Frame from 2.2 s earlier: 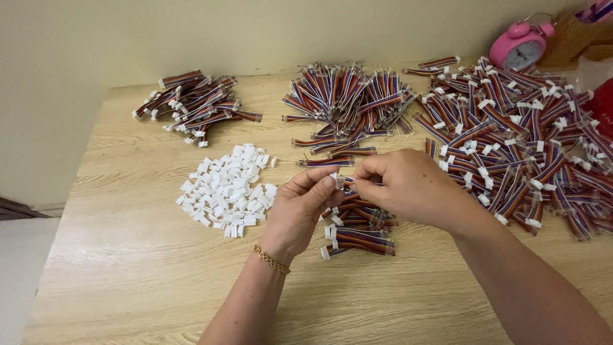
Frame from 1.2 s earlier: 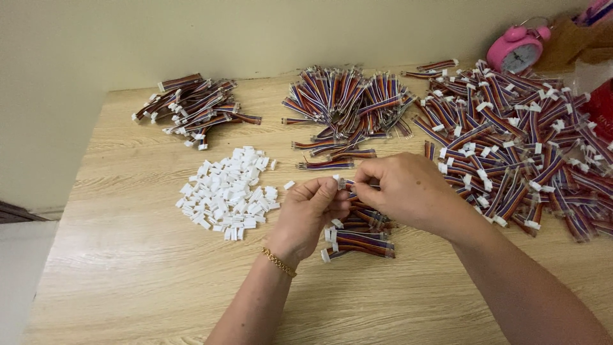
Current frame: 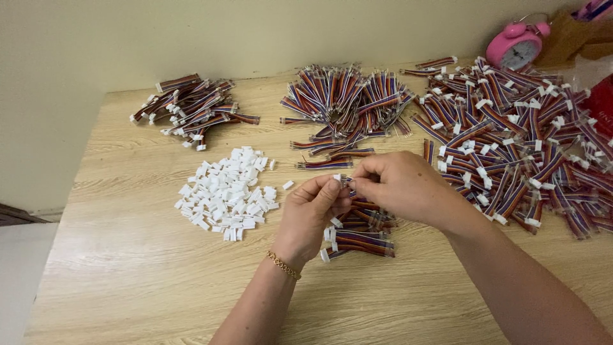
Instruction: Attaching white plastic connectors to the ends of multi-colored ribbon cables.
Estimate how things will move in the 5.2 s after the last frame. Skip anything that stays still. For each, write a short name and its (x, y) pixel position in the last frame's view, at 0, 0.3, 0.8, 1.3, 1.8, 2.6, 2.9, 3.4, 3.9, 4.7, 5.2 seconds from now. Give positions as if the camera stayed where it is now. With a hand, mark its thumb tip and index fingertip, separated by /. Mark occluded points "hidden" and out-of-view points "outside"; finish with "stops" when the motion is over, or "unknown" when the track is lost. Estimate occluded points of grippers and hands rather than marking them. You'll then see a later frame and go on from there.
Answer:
white plastic connector: (337, 177) (337, 178) (337, 178) (338, 180) (341, 182) (345, 186) stops
left hand: (333, 180)/(341, 180) (334, 182)/(340, 176) (335, 182)/(339, 178) (338, 185)/(342, 180) (339, 186)/(345, 183) (343, 190)/(348, 186) stops
right hand: (361, 189)/(361, 195) (359, 188)/(360, 199) (358, 189)/(360, 199) (361, 182)/(359, 197) (363, 186)/(357, 196) (364, 181)/(366, 195) (366, 189)/(370, 197) (369, 179)/(364, 191) (366, 190)/(369, 206) (364, 186)/(376, 205) (366, 192)/(370, 204)

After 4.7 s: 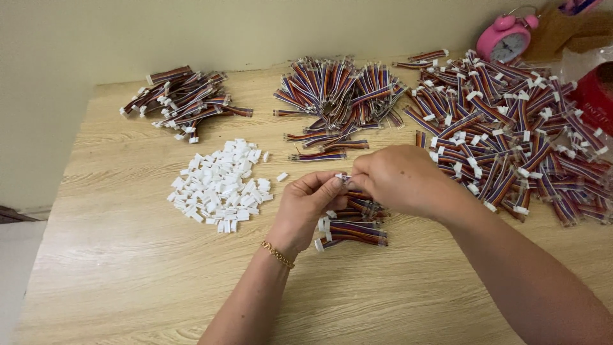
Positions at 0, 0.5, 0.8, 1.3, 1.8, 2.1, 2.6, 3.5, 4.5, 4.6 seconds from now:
white plastic connector: (339, 176) (339, 177) (340, 178) (342, 177) (337, 174) (335, 176) (338, 183) (330, 189) (308, 190) (309, 189)
multi-colored ribbon cable: (349, 179) (348, 180) (348, 179) (352, 180) (350, 177) (352, 178) (350, 184) (338, 191) (338, 183) (338, 182)
left hand: (337, 180)/(340, 176) (336, 180)/(341, 178) (339, 182)/(342, 178) (338, 180)/(342, 177) (335, 179)/(338, 172) (332, 181)/(336, 175) (333, 184)/(339, 178) (331, 191)/(335, 186) (312, 197)/(310, 185) (315, 196)/(312, 184)
right hand: (357, 173)/(369, 192) (358, 179)/(363, 191) (357, 177)/(364, 193) (360, 184)/(368, 194) (355, 186)/(364, 196) (355, 187)/(364, 190) (358, 184)/(358, 198) (344, 187)/(360, 205) (358, 148)/(359, 141) (353, 142)/(358, 139)

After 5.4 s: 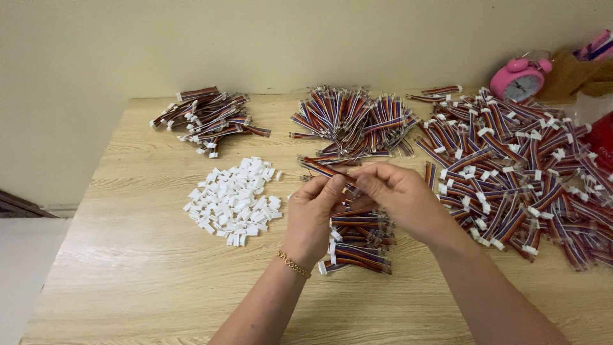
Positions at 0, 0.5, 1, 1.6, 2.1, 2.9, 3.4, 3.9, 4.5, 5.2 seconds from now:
multi-colored ribbon cable: (329, 172) (343, 167) (336, 176) (329, 185) (350, 199) (354, 199) (354, 197) (356, 203) (353, 195) (348, 192)
left hand: (340, 180)/(343, 181) (348, 194)/(351, 185) (348, 184)/(353, 190) (346, 190)/(347, 197) (323, 181)/(327, 187) (338, 186)/(343, 185) (334, 191)/(346, 195) (343, 192)/(348, 193) (338, 185)/(345, 187) (336, 189)/(341, 187)
right hand: (362, 177)/(349, 180) (364, 181)/(361, 167) (355, 199)/(352, 169) (365, 206)/(351, 169) (377, 209)/(365, 178) (362, 200)/(358, 206) (361, 198)/(355, 202) (362, 207)/(360, 211) (350, 197)/(345, 203) (350, 196)/(343, 201)

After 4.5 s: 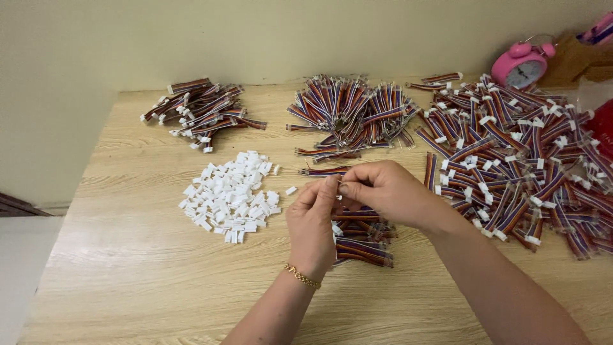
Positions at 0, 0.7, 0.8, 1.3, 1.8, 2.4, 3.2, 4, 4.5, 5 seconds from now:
multi-colored ribbon cable: (349, 187) (344, 184) (345, 184) (336, 190) (337, 196) (345, 192) (349, 198) stops
white plastic connector: (290, 190) (290, 190) (290, 190) (290, 190) hidden hidden (331, 193) (334, 195) stops
left hand: (333, 176)/(341, 178) (331, 180)/(336, 178) (333, 182)/(338, 178) (325, 182)/(330, 184) (292, 195)/(288, 185) (306, 190)/(308, 188) (325, 197)/(331, 182) (327, 198)/(333, 182) (330, 196)/(334, 182) (333, 197)/(335, 182)
right hand: (345, 188)/(341, 194) (345, 188)/(339, 192) (346, 188)/(340, 191) (346, 194)/(338, 198) (344, 196)/(340, 201) (349, 192)/(345, 199) (361, 204)/(362, 217) (364, 203)/(360, 216) (368, 197)/(368, 216) (365, 202)/(372, 211)

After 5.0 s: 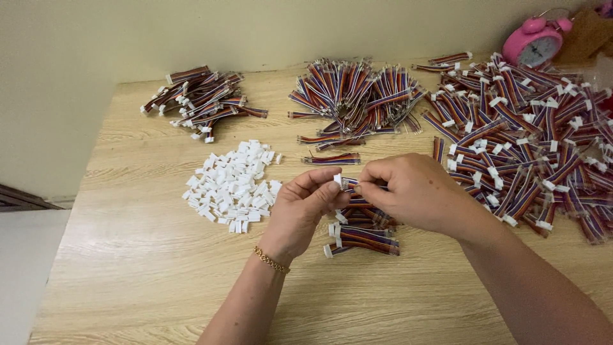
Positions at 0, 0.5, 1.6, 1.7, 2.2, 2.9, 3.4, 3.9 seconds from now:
left hand: (334, 185)/(337, 170) (334, 186)/(341, 177) (337, 183)/(345, 180) stops
right hand: (366, 189)/(374, 198) (365, 187)/(369, 204) (367, 187)/(364, 197) (367, 186)/(361, 200) (367, 185)/(361, 189) (363, 179)/(357, 189) (366, 180)/(360, 188) (363, 184)/(359, 183)

